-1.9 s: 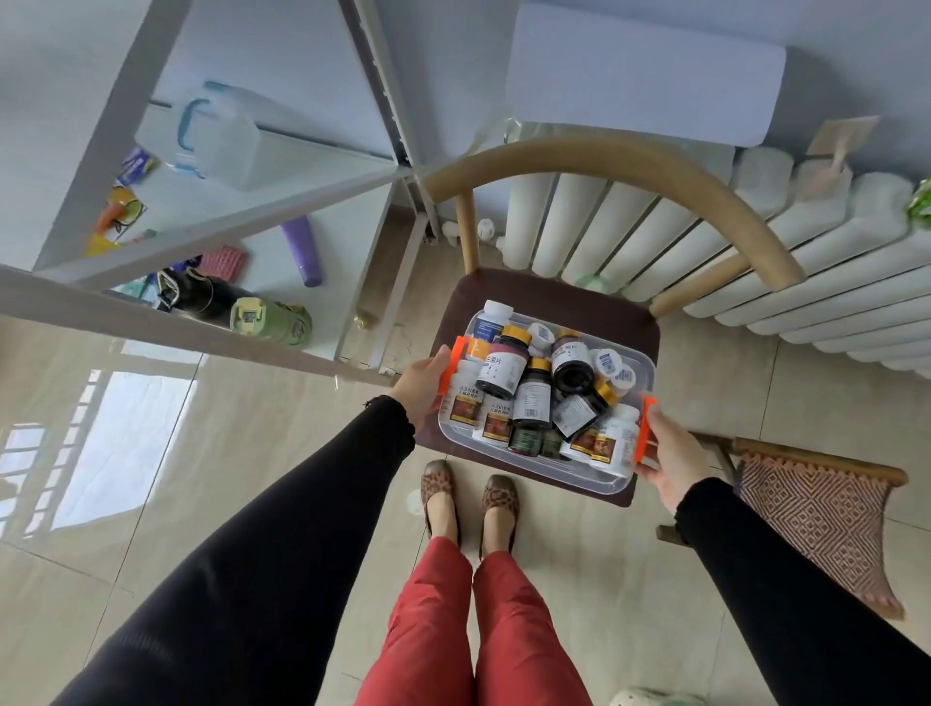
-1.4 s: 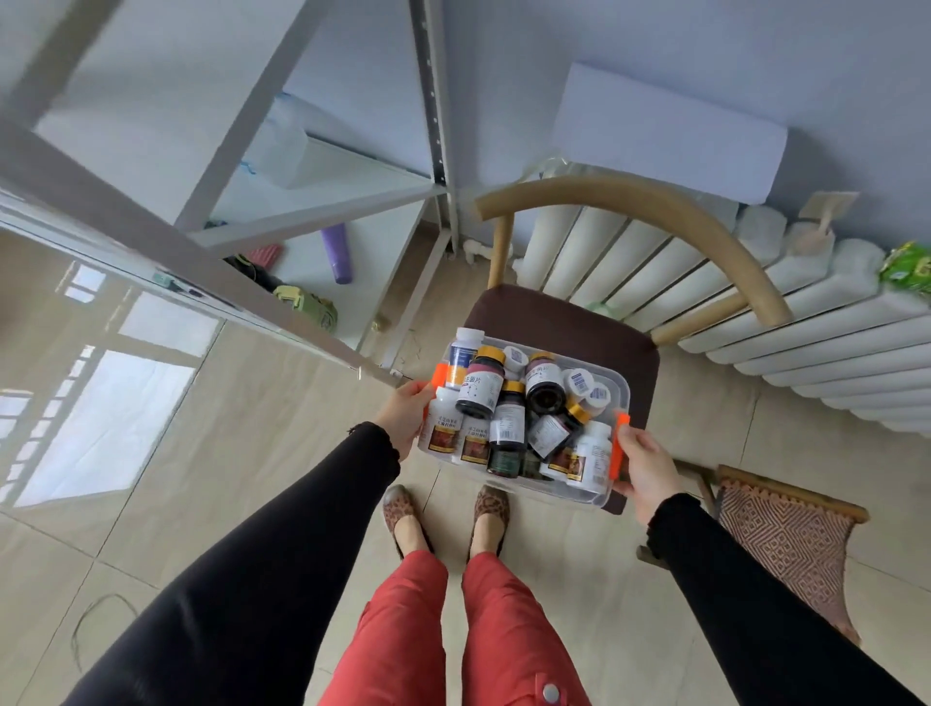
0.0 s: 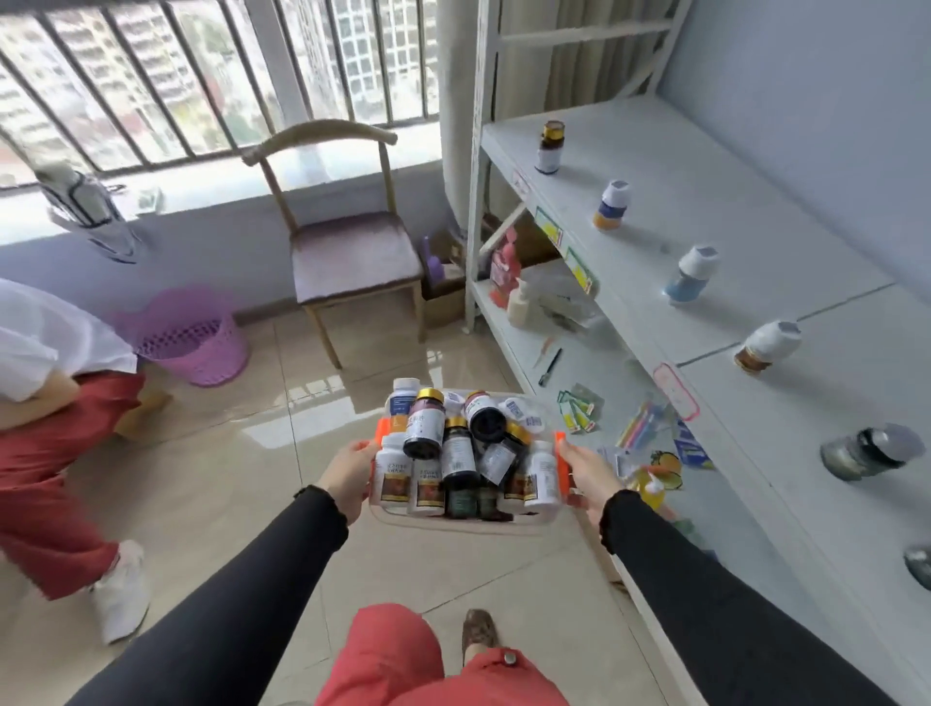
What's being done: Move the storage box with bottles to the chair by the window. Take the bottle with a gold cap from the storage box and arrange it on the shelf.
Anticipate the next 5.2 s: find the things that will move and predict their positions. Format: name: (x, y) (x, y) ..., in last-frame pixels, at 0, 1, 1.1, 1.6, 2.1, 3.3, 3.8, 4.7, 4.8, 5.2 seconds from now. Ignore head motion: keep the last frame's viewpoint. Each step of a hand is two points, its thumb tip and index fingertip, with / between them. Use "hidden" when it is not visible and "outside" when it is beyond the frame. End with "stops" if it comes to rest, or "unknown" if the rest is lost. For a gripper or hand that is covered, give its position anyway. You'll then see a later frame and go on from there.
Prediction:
clear storage box with orange latches: (467, 459) (355, 232) (355, 234) (355, 243) stops
dark bottle with gold cap: (425, 425) (425, 425) (425, 425) (425, 425) (321, 204) (512, 51) (583, 122) (585, 143) stops
dark bottle with gold cap: (484, 416) (484, 416) (484, 416) (484, 416) (348, 194) (550, 89) (623, 139) stops
left hand: (388, 435)/(396, 451) (305, 212)/(306, 211) (305, 214)/(308, 213) (305, 228)/(307, 240) (319, 183)/(309, 194) (519, 29)/(528, 36) (591, 118)/(591, 109) (582, 104)/(580, 109) (575, 111)/(575, 113) (550, 97)/(555, 100)
right hand: (560, 439)/(547, 453) (402, 210)/(397, 223) (401, 214)/(397, 226) (390, 206)/(392, 221) (332, 185)/(353, 186) (544, 61)/(550, 66) (614, 121)/(629, 122) (615, 113)/(636, 117) (613, 114)/(638, 117) (606, 73)/(622, 75)

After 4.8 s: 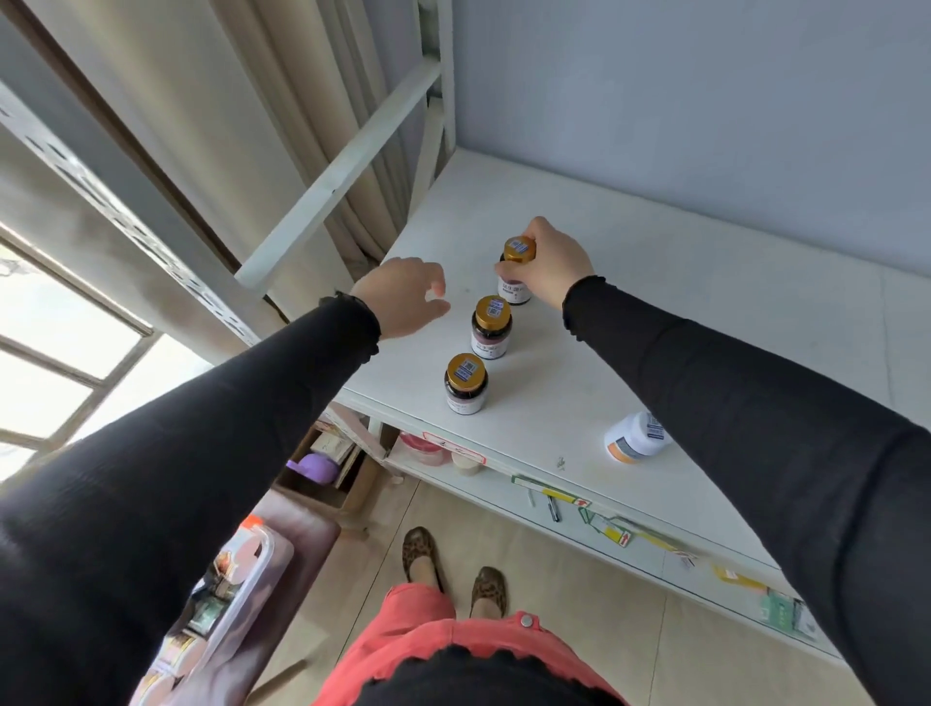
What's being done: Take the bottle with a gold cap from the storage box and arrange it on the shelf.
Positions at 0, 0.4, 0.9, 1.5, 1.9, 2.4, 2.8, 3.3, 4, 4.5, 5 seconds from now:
dark bottle with gold cap: (178, 614) (178, 614) (178, 614) (178, 614) (167, 608) (170, 618) (135, 576) (376, 394) (538, 190) (537, 225) (537, 227)
dark bottle with gold cap: (344, 516) (344, 516) (344, 516) (344, 516) (327, 500) (308, 504) (339, 445) (496, 342) (607, 241) (614, 248) (569, 182)
left hand: (447, 298)/(438, 290) (412, 320)/(412, 307) (90, 543)/(102, 523) (83, 652)/(81, 635) (125, 600)/(134, 624) (145, 610)/(144, 619) (111, 562)/(103, 566) (383, 370)/(379, 372) (571, 150)/(541, 159) (560, 217)/(540, 206) (520, 175)/(506, 179)
right hand: (497, 264)/(525, 244) (477, 243)/(492, 223) (171, 509)/(175, 492) (159, 595)/(187, 579) (180, 575)/(214, 555) (170, 580)/(203, 554) (183, 547)/(206, 530) (443, 395)/(439, 375) (601, 210)/(608, 212) (608, 222)/(626, 216) (557, 166)/(577, 162)

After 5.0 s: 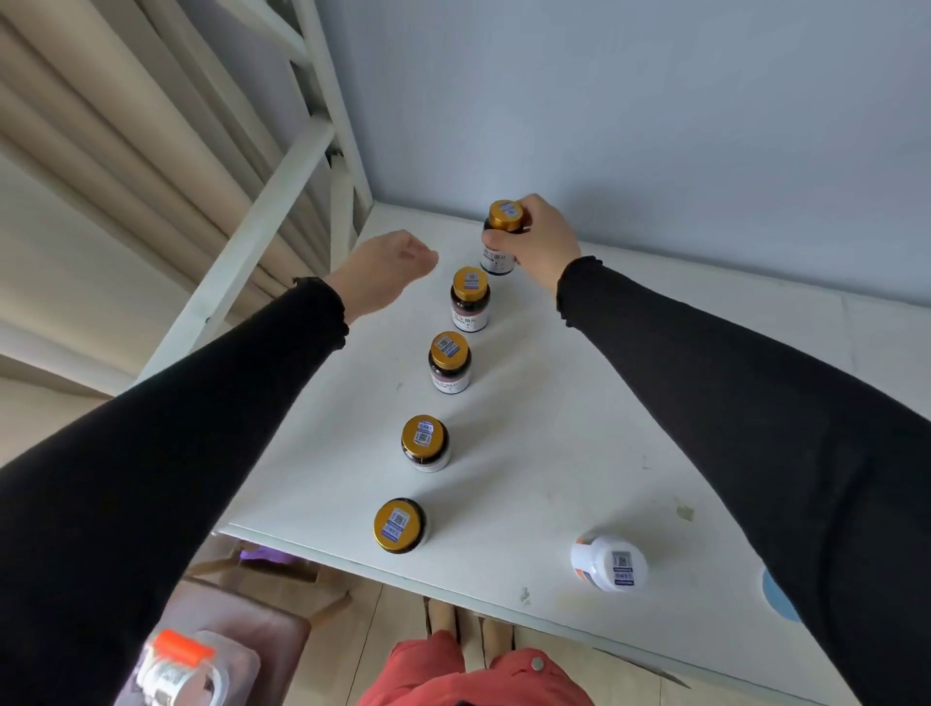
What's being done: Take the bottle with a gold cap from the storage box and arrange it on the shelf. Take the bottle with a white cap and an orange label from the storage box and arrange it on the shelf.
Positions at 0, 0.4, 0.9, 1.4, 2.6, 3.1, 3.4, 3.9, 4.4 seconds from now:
left hand: (438, 256)/(427, 255) (417, 310)/(409, 292) (300, 447)/(293, 398) outside outside outside outside outside outside
right hand: (482, 235)/(505, 224) (478, 247)/(498, 223) (343, 391)/(335, 352) outside outside outside/(149, 688) outside outside outside

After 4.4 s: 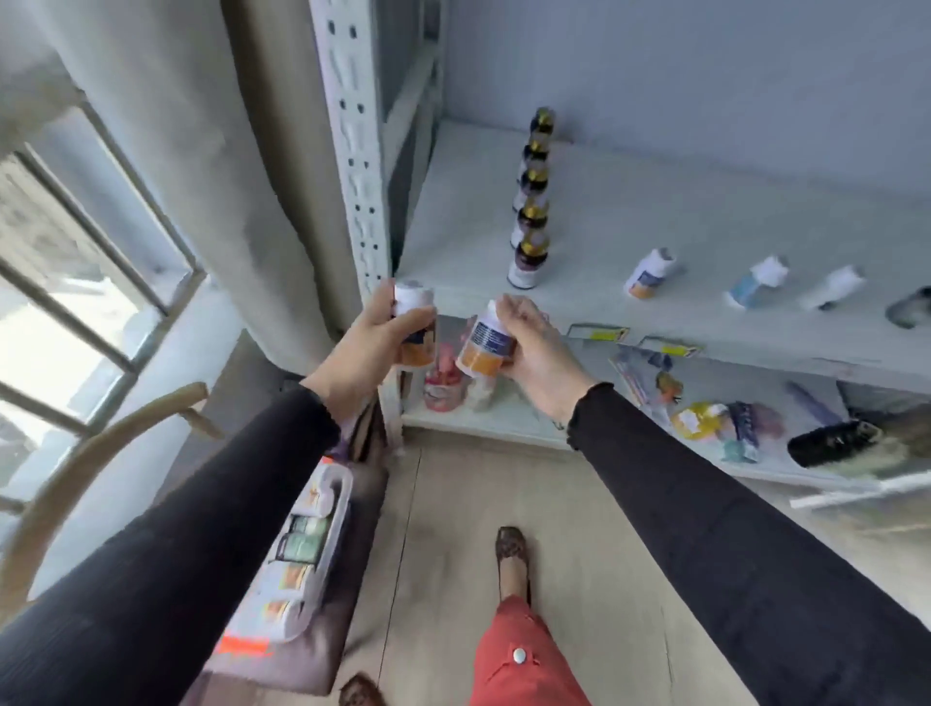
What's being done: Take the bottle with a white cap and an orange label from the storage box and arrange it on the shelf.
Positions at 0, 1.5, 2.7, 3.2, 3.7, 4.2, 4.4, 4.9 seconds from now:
white bottle with orange label: (415, 325) (642, 237) stops
white bottle with orange label: (487, 341) (659, 196) (637, 202) stops
white bottle with orange label: (255, 534) (255, 534) (255, 534) (255, 534) (264, 525) (195, 551) (185, 559) (310, 385)
white bottle with orange label: (253, 496) (253, 496) (253, 496) (253, 496) (253, 496) (253, 498) (255, 501) (376, 374)
left hand: (435, 316)/(425, 311) (630, 245)/(626, 217) (366, 370)/(350, 334) (199, 564)/(187, 542) (280, 521)/(261, 519) (194, 539)/(188, 540) (186, 546)/(180, 542) (311, 362)/(310, 367)
right hand: (495, 299)/(493, 316) (657, 195)/(661, 183) (421, 341)/(404, 314) (270, 497)/(266, 473) (287, 477)/(281, 468) (250, 506)/(253, 478) (249, 503)/(254, 480) (376, 373)/(379, 355)

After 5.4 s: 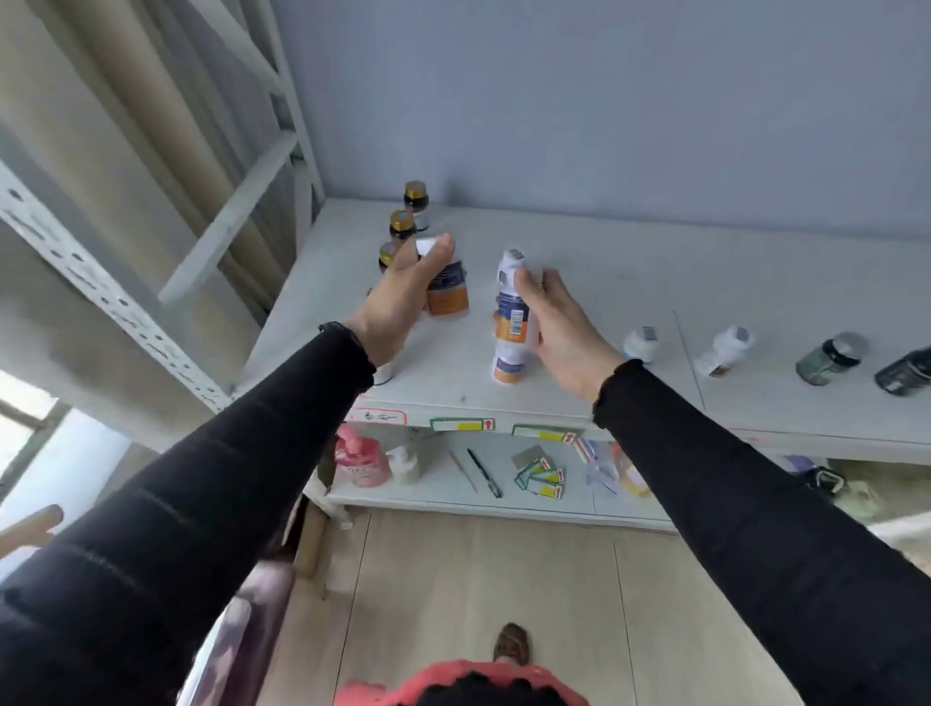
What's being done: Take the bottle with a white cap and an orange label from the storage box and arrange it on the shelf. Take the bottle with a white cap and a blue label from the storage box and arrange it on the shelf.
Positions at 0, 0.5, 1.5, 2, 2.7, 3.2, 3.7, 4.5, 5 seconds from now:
white bottle with orange label: (442, 277) (497, 206) (513, 239) stops
white bottle with orange label: (514, 309) (557, 240) (525, 201) (514, 207) stops
left hand: (451, 242)/(453, 254) (509, 197)/(498, 193) (483, 251)/(484, 232) (477, 242)/(473, 220) (251, 408)/(239, 363) outside outside outside outside
right hand: (508, 271)/(514, 284) (544, 233)/(553, 226) (526, 203)/(529, 192) (524, 185)/(520, 163) (292, 373)/(275, 344) (110, 689)/(111, 644) (135, 687)/(139, 654) (133, 689)/(134, 669) (91, 691)/(101, 671)

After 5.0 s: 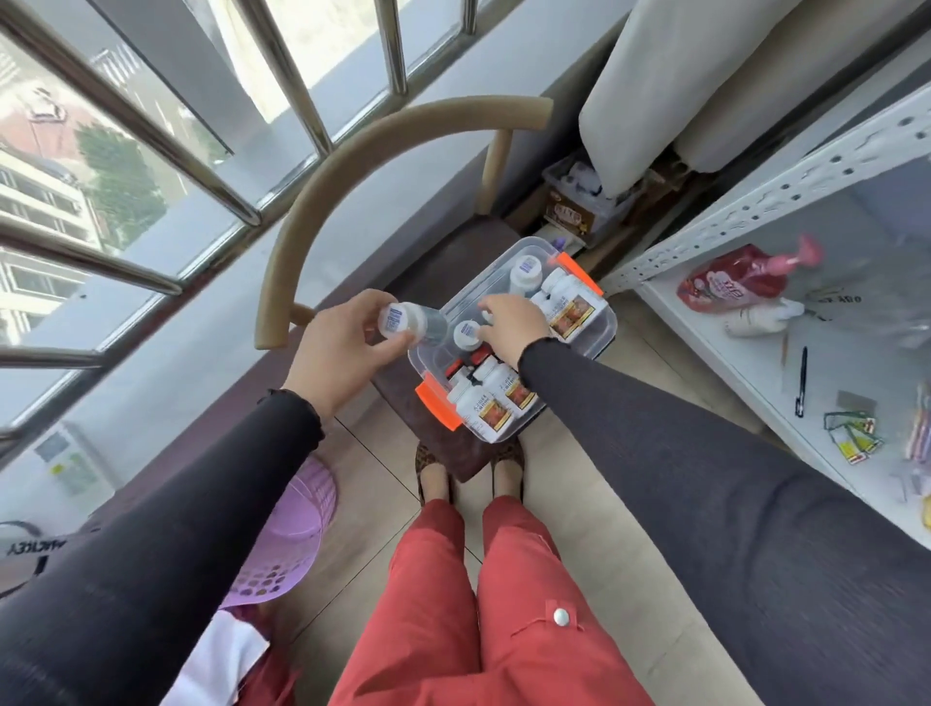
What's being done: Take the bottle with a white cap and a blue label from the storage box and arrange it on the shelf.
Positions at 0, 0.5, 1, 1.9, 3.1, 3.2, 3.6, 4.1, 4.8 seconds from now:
white bottle with blue label: (413, 323) (402, 323) (629, 210) outside outside outside outside outside hidden
white bottle with blue label: (498, 310) (497, 307) (713, 277) outside outside outside outside outside hidden
left hand: (411, 333)/(400, 313) (399, 321)/(393, 303) (672, 166)/(642, 171) outside outside outside outside outside (793, 506)/(758, 437)
right hand: (482, 325)/(483, 311) (469, 340)/(478, 332) (737, 286)/(751, 251) outside outside outside outside outside (929, 471)/(900, 392)

